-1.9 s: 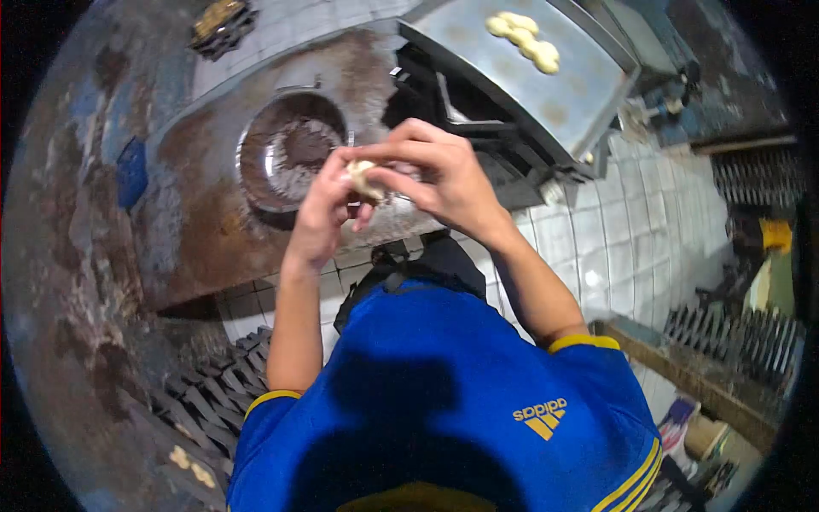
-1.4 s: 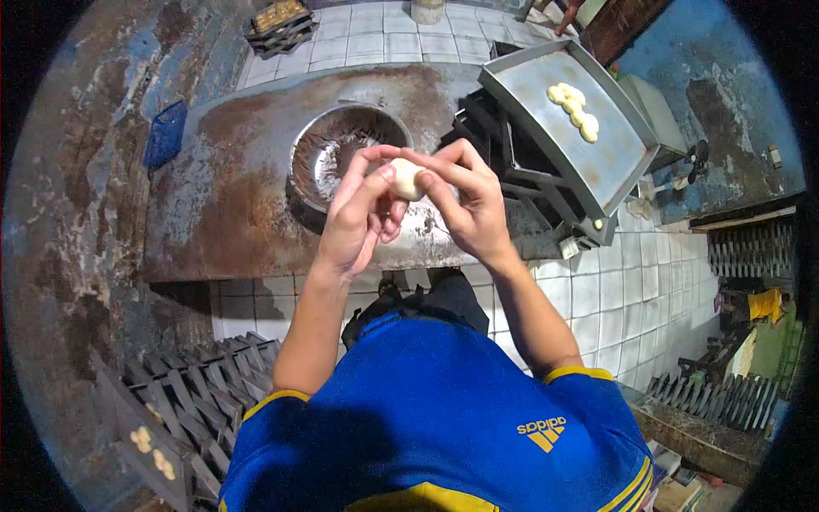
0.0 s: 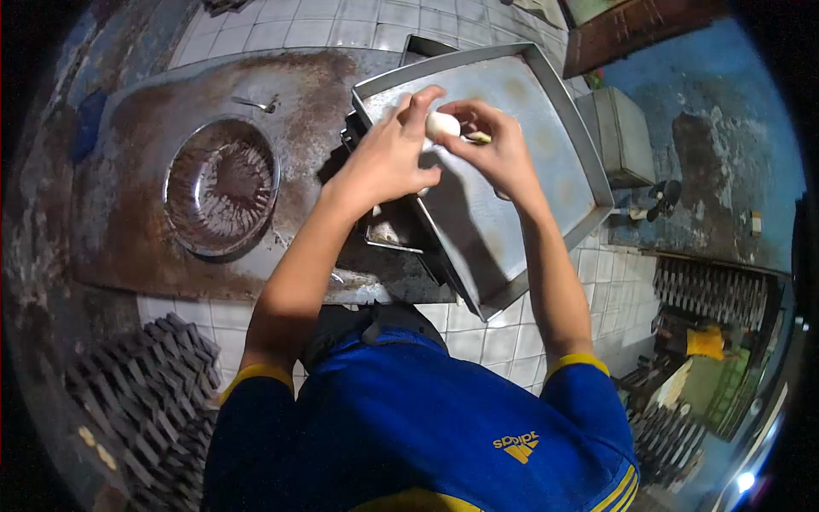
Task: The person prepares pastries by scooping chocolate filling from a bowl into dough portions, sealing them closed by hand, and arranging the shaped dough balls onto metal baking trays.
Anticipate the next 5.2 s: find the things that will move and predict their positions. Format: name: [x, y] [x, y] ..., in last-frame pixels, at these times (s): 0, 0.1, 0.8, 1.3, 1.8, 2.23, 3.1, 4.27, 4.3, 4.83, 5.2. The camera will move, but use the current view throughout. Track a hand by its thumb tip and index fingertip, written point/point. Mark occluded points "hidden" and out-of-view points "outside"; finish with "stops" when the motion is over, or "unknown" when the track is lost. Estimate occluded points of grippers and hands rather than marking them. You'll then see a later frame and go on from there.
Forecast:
pale dough ball: [443, 127] [429, 124] [418, 130] [425, 126] stops
pale dough ball: hidden hidden [526, 163] [531, 170] [580, 203] [490, 194] [227, 235] [154, 273] [154, 272] [147, 259] [143, 239]
chocolate-coated metal spoon: [335, 276] [335, 276] [335, 276] [335, 276] [335, 276] [335, 276] [335, 276] [212, 203] [212, 200] [174, 217] [124, 238]
left hand: [439, 160]/[440, 91] [418, 155]/[413, 78] unknown
right hand: [441, 142]/[443, 114] [433, 133]/[432, 109] [421, 114]/[415, 95] [536, 185]/[533, 162] [596, 213]/[589, 199] [486, 220]/[497, 196] [281, 224]/[304, 231] [212, 219]/[217, 200] [213, 217]/[219, 195] [187, 218]/[182, 217] [163, 249]/[141, 237]

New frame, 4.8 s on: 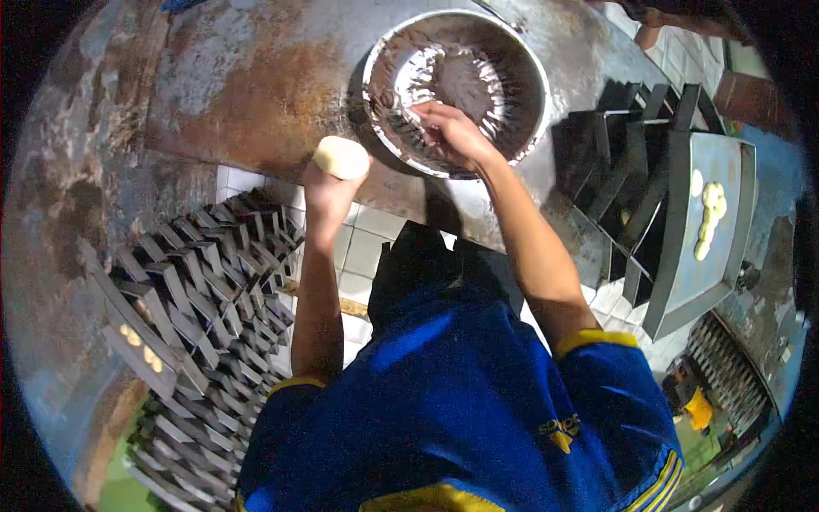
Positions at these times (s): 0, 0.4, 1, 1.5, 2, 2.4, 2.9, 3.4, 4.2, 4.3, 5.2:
pale dough ball: [342, 157] [402, 143] [448, 163] [503, 217] [528, 217] [537, 228] [651, 267] [705, 336] hidden hidden hidden
pale dough ball: [701, 251] [701, 251] [701, 251] [701, 251] [701, 251] [701, 251] [701, 251] [701, 251] [701, 251] [701, 251] [711, 278]
chocolate-coated metal spoon: [412, 116] [424, 159] [524, 219] [595, 392] [595, 392] hidden hidden hidden hidden hidden hidden
left hand: [369, 160]/[351, 153] [427, 162]/[415, 138] [478, 190]/[470, 175] [520, 285]/[544, 237] [542, 242]/[554, 200] [581, 259]/[585, 229] [702, 351]/[725, 315] [725, 393]/[753, 368] [693, 276]/[726, 248] [695, 276]/[728, 250] [741, 283]/[727, 289]
right hand: [424, 122]/[410, 116] [469, 189]/[441, 159] [524, 216]/[536, 199] [535, 279]/[543, 240] [550, 299]/[572, 247] [551, 340]/[623, 285] [659, 348]/[680, 290] [710, 364]/[715, 345] [680, 251]/[705, 222] [686, 243]/[700, 212] [720, 308]/[725, 293]

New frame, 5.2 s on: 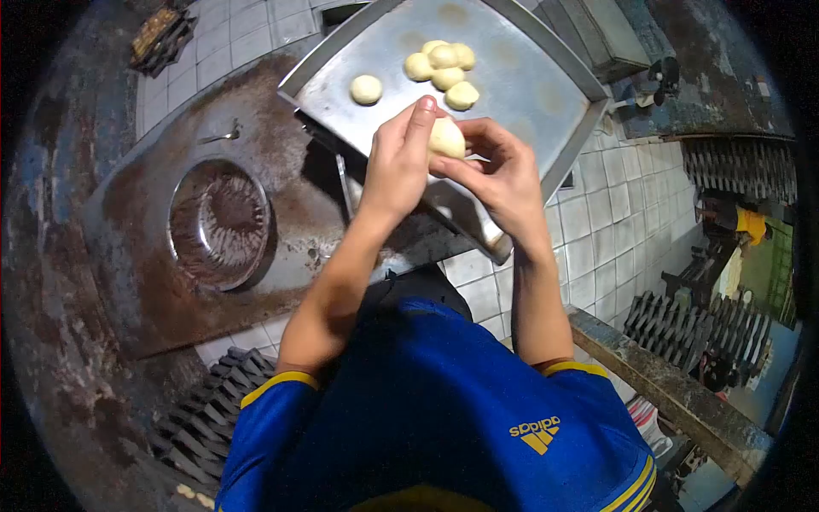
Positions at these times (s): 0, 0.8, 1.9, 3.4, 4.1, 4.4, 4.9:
pale dough ball: [444, 138] [204, 276] [189, 329] [185, 311] [159, 332] [154, 329] [157, 337]
chocolate-coated metal spoon: hidden hidden [234, 227] hidden [336, 268] stops
left hand: [424, 100]/[449, 125] [197, 259]/[193, 248] [195, 330]/[194, 327] [195, 326]/[190, 303] [176, 347]/[166, 307] [157, 328]/[157, 310] [162, 321]/[167, 309]
right hand: [439, 162]/[444, 134] [153, 288]/[163, 276] [236, 232]/[236, 223] [193, 347]/[161, 296] [158, 339]/[156, 320] [150, 355]/[126, 318] [149, 328]/[144, 314]

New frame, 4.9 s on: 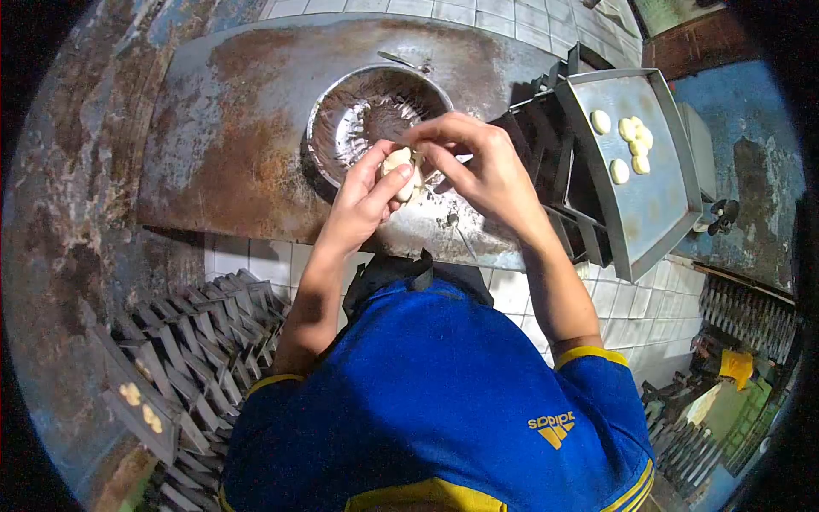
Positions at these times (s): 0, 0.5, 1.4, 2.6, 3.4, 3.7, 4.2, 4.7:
pale dough ball: [402, 174] [401, 174] [495, 151] [635, 230] stops
pale dough ball: [641, 164] [641, 164] [641, 164] [641, 164] [640, 164] [645, 187] [632, 179] [495, 175]
left hand: [407, 165]/[409, 158] [388, 164]/[402, 150] [557, 160]/[552, 119] [645, 229]/[671, 189] [657, 257]/[667, 238] [649, 241]/[661, 218] [647, 141]/[638, 175] [505, 150]/[501, 141]
right hand: [421, 156]/[416, 138] [419, 172]/[415, 156] [505, 181]/[502, 149] [642, 238]/[646, 219] [651, 182]/[652, 169] [657, 190]/[654, 186] [644, 184]/[644, 176] [519, 138]/[496, 140]

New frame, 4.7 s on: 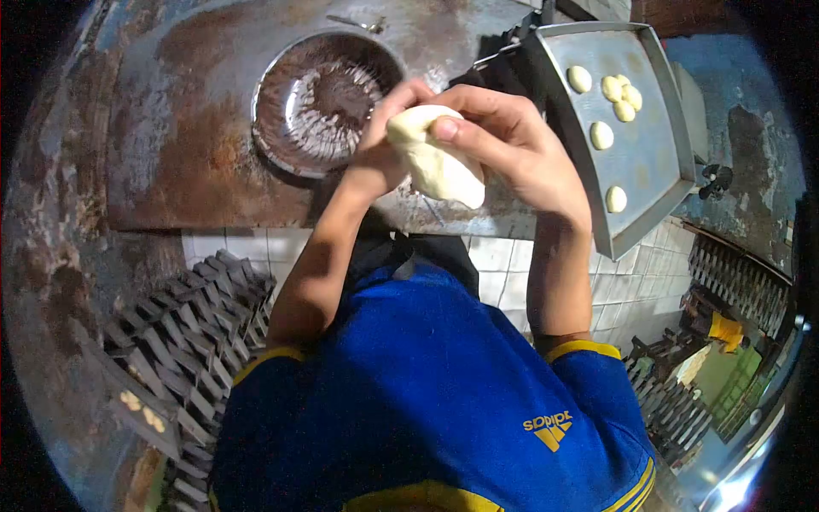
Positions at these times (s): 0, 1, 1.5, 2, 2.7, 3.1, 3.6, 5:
pale dough ball: [435, 156] [248, 178] [302, 176] [314, 201] [278, 187] [271, 170] [293, 151] [355, 155]
chocolate-coated metal spoon: hidden [408, 192] [385, 122] [368, 99] [359, 107] [324, 133] [316, 146] [435, 199]
left hand: [445, 126]/[442, 113] [263, 178]/[251, 166] [312, 176]/[311, 165] [318, 207]/[313, 195] [296, 191]/[283, 180] [284, 173]/[269, 160] [309, 150]/[299, 138] [348, 207]/[361, 133]
right hand: [439, 124]/[417, 125] [416, 194]/[421, 188] [389, 129]/[392, 116] [378, 102]/[372, 95] [368, 112]/[364, 104] [334, 129]/[325, 131] [350, 179]/[318, 153] [377, 138]/[370, 131]

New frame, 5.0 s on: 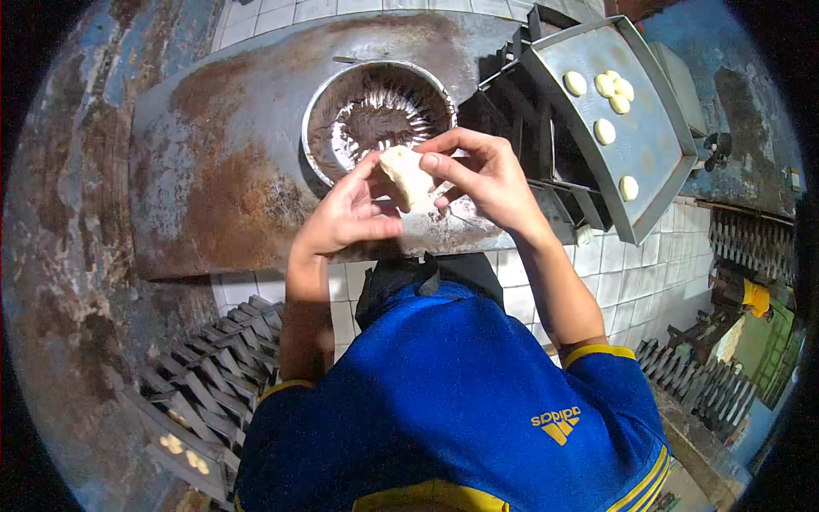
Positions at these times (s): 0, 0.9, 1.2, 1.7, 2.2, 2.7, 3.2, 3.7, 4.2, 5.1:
pale dough ball: [407, 177] [546, 179] [594, 155] [678, 178] [674, 170] [656, 161] stops
pale dough ball: [617, 87] [617, 87] [617, 87] [617, 87] [617, 87] [617, 87] [617, 87] [630, 86] [684, 111] [445, 157]
left hand: [405, 224]/[405, 159] [579, 165]/[570, 149] [623, 156]/[599, 130] [712, 203]/[717, 175] [689, 188]/[703, 149] [662, 169]/[678, 116] [644, 123]/[645, 83] [630, 114]/[625, 64] [698, 94]/[698, 105] [453, 141]/[460, 102]
right hand: [427, 159]/[417, 155] [583, 203]/[600, 133] [623, 166]/[614, 143] [691, 189]/[688, 156] [705, 211]/[708, 185] [663, 166]/[665, 149] [663, 115]/[662, 97] [646, 90]/[640, 81] [716, 123]/[706, 109] [457, 109]/[438, 108]

